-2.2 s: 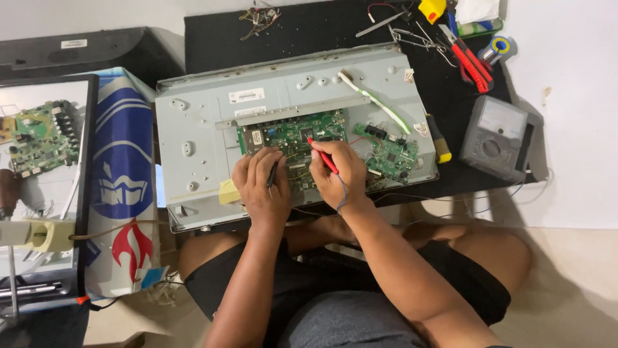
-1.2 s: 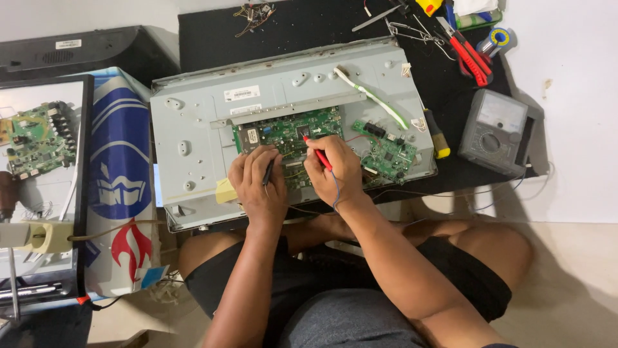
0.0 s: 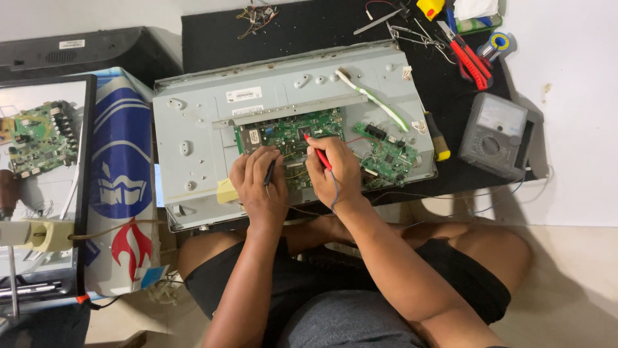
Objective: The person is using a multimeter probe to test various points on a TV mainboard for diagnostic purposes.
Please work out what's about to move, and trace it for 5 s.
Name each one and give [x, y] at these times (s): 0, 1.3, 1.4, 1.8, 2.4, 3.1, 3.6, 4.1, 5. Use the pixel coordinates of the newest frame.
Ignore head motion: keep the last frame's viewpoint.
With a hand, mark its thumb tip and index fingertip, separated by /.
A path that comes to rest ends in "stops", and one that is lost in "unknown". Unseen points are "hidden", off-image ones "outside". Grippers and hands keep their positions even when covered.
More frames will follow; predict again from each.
red multimeter probe: [322, 155] [324, 151] [340, 146] [369, 128] [356, 126] [348, 134] stops
right hand: [312, 147]/[309, 144] [318, 149]/[308, 143] [329, 142]/[317, 135] [350, 131]/[349, 123] [344, 127]/[343, 122] [343, 133]/[338, 128] stops

